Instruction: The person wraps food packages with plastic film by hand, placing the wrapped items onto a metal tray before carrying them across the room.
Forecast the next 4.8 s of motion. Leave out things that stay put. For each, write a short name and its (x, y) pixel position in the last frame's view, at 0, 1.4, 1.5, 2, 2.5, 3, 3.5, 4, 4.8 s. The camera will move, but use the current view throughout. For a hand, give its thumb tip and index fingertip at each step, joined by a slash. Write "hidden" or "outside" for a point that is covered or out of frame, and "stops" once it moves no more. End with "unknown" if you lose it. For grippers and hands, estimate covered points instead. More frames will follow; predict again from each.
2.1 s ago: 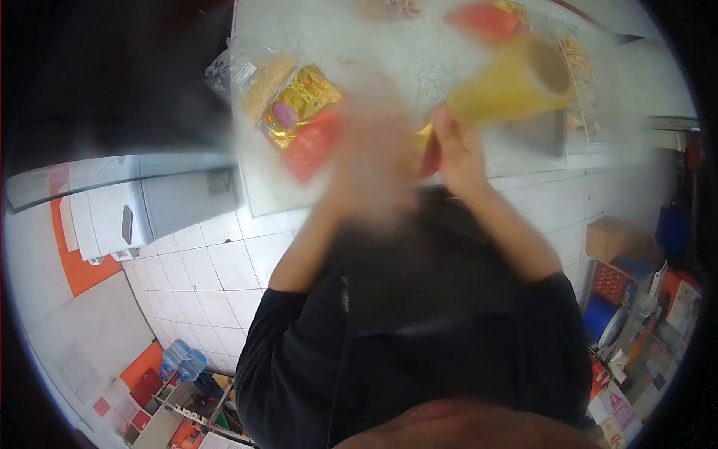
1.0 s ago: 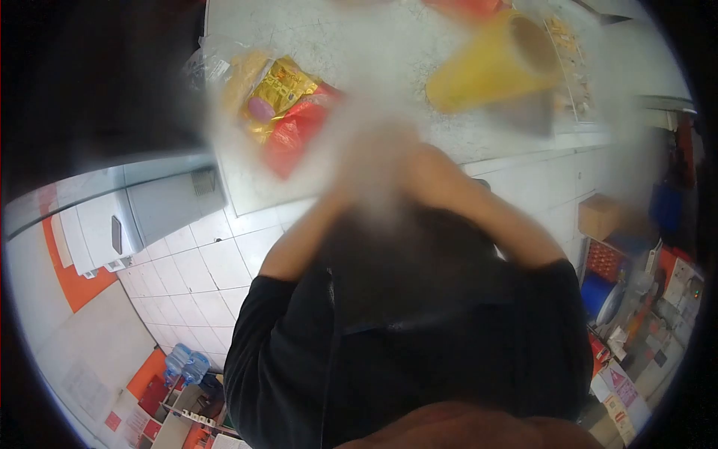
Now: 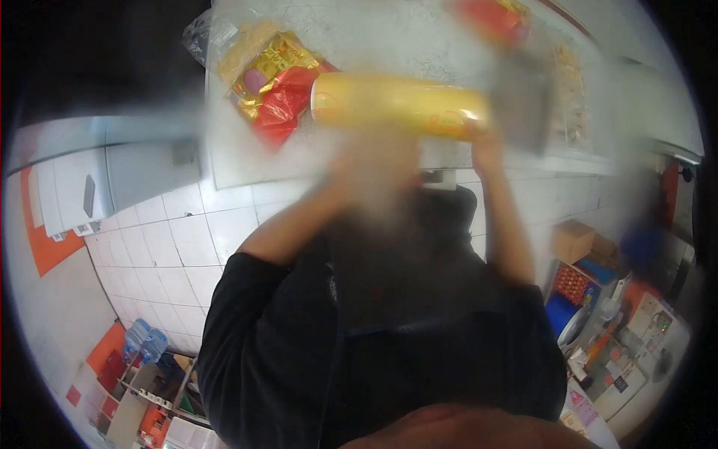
yellow roll of plastic film: (401, 107) (410, 112) (417, 112) (420, 111) (467, 185) stops
red and gold food bag: (393, 163) (407, 156) (407, 156) (407, 156) (407, 156) (407, 156) (397, 172) (427, 197) (440, 221)
left hand: (414, 159)/(404, 151) (390, 87)/(383, 86) (392, 73)/(384, 74) (356, 85)/(355, 83) (326, 150)/(314, 164) (357, 173)/(355, 135) (380, 187)/(391, 142) (375, 181)/(378, 157) (355, 235)/(382, 155)
right hand: (466, 119)/(467, 114) (454, 92)/(458, 94) (448, 98)/(454, 99) (458, 94)/(459, 98) (474, 210)/(478, 208) (419, 184)/(425, 171) (407, 190)/(407, 164) (438, 185)/(450, 170) (453, 214)/(472, 225)

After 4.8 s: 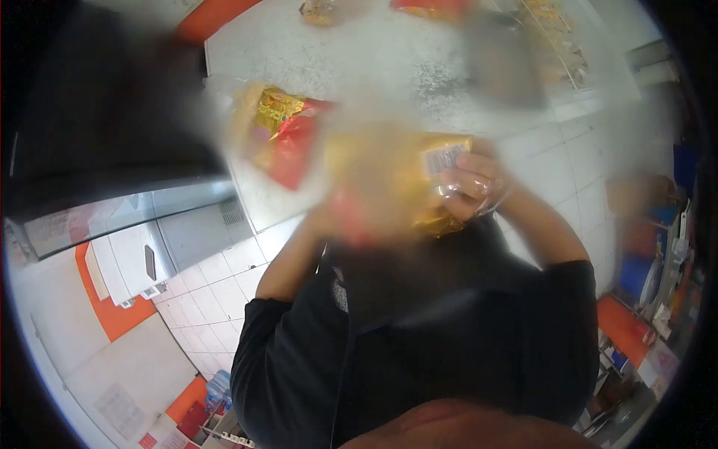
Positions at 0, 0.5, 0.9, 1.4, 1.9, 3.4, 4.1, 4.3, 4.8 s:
yellow roll of plastic film: (398, 149) (398, 149) (398, 149) (398, 149) (398, 149) (398, 149) (380, 178) (364, 165) (415, 143)
red and gold food bag: (398, 196) (401, 191) (392, 210) (418, 230) (407, 243) (377, 214) (379, 222) (360, 260) (291, 295)
left hand: (352, 235)/(366, 161) (370, 210)/(381, 199) (353, 257)/(372, 205) (391, 226)/(382, 180) (335, 279)/(364, 191) (375, 121)/(363, 107) (432, 159)/(425, 160) (416, 205)/(411, 207) (262, 275)/(300, 259)
right hand: (429, 189)/(443, 192) (530, 186)/(525, 75) (445, 249)/(429, 217) (440, 180)/(426, 128) (458, 252)/(428, 188) (401, 224)/(392, 203) (410, 139)/(411, 133) (405, 118)/(417, 116) (455, 97)/(469, 87)

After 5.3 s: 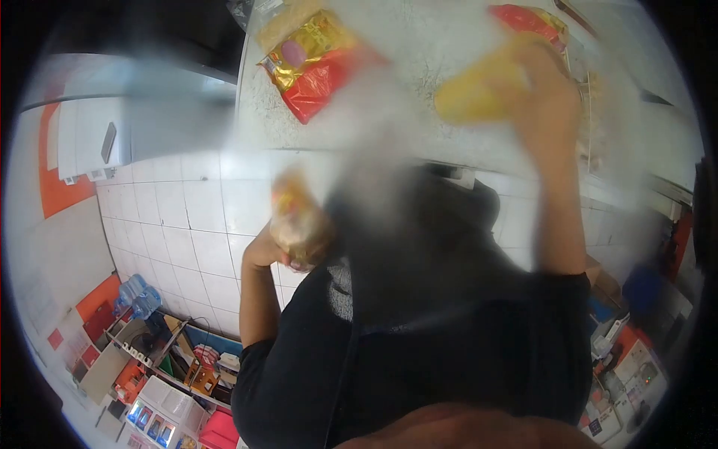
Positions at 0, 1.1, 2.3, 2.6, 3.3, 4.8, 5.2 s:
red and gold food bag: (298, 222) (620, 130) hidden hidden hidden hidden hidden
small film-wrapped gold packet: outside outside outside outside (571, 13) hidden hidden
left hand: (290, 263)/(308, 210) (618, 181)/(620, 120) (531, 166)/(522, 147) (514, 172)/(502, 159) (407, 230)/(396, 234) (413, 209)/(402, 202) (401, 221)/(390, 217)
right hand: (502, 80)/(520, 58) (627, 153)/(613, 128) (574, 57)/(572, 55) outside (619, 47)/(622, 34) (575, 52)/(581, 37) (556, 13)/(549, 9)

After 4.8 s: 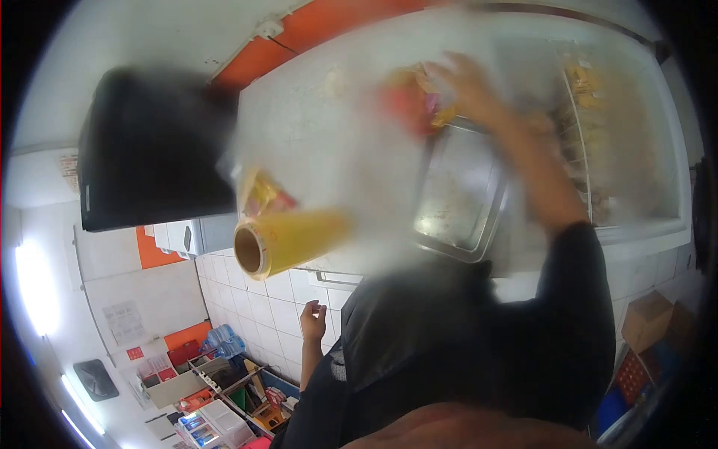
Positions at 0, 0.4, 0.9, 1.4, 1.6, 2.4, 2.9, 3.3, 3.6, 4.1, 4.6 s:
yellow roll of plastic film: (289, 240) (289, 240) (289, 240) (289, 240) (289, 240) (274, 230) (325, 209) (309, 216) (313, 216) (302, 232) (304, 225)
red and gold food bag: (415, 99) (376, 92) (256, 172) (256, 351) (269, 356) (311, 296) (303, 291) (298, 285) (299, 282) (275, 276) (275, 276)
left hand: (324, 307)/(318, 302) (312, 315)/(307, 312) (274, 337)/(251, 331) (281, 386)/(217, 328) (284, 373)/(240, 328) (297, 285)/(298, 278) (300, 270)/(303, 261) (298, 279)/(303, 274) (304, 286)/(309, 269) (292, 234)/(287, 223) (295, 227)/(296, 222)
right hand: (456, 89)/(444, 64) (374, 79)/(371, 76) (208, 125)/(211, 127) (239, 367)/(232, 358) (245, 365)/(235, 360) (262, 265)/(253, 248) (341, 233)/(350, 221) (334, 230)/(334, 214) (338, 227)/(338, 222) (301, 218)/(306, 217) (313, 195)/(318, 192)

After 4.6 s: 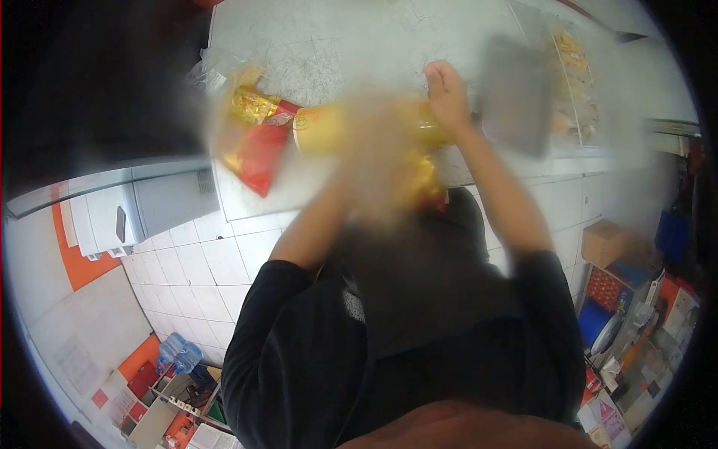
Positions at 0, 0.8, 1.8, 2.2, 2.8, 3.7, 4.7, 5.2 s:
yellow roll of plastic film: (372, 126) (364, 125) (368, 125) (415, 195) stops
red and gold food bag: (406, 182) (406, 182) (406, 182) (406, 182) (406, 182) (406, 207) (417, 199) (430, 239)
left hand: (389, 116)/(388, 110) (356, 103)/(352, 110) (315, 95)/(323, 94) (299, 139)/(307, 131) (356, 212)/(345, 190) (379, 205)/(381, 181) (365, 189)/(372, 176) (363, 282)/(356, 189)
right hand: (429, 71)/(425, 72) (414, 75)/(414, 75) (426, 82)/(426, 78) (518, 105)/(505, 108) (440, 203)/(447, 186) (436, 204)/(435, 199) (448, 244)/(427, 192) (460, 241)/(462, 193)

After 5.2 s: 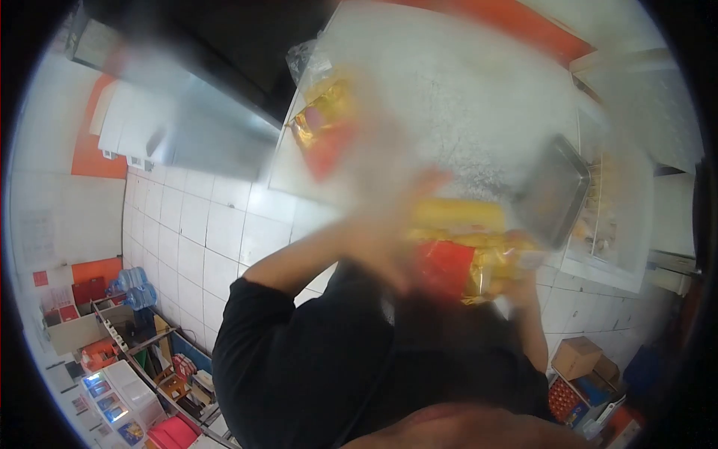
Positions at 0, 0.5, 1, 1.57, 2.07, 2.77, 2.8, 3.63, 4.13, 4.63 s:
yellow roll of plastic film: (443, 216) (443, 216) (443, 216) (443, 216) (443, 216) (486, 240) (483, 238) (450, 232) (569, 147) (613, 166)
red and gold food bag: (466, 267) (463, 292) (478, 290) (485, 275) (478, 278) (427, 250) (425, 249) (413, 329) (483, 362) (503, 279)
left hand: (418, 272)/(446, 196) (454, 261)/(490, 248) (445, 298)/(480, 291) (455, 273)/(477, 226) (430, 275)/(470, 299) (477, 236)/(472, 230) (474, 230)/(470, 225) (374, 269)/(411, 285) (463, 404)/(456, 318) (569, 255)/(465, 195)
right hand: (486, 278)/(501, 240) (520, 238)/(532, 213) (482, 331)/(476, 278) (513, 233)/(541, 199) (472, 324)/(460, 283) (515, 264)/(520, 241) (512, 254)/(515, 234) (494, 189)/(508, 189) (570, 171)/(574, 171) (607, 245)/(619, 204)

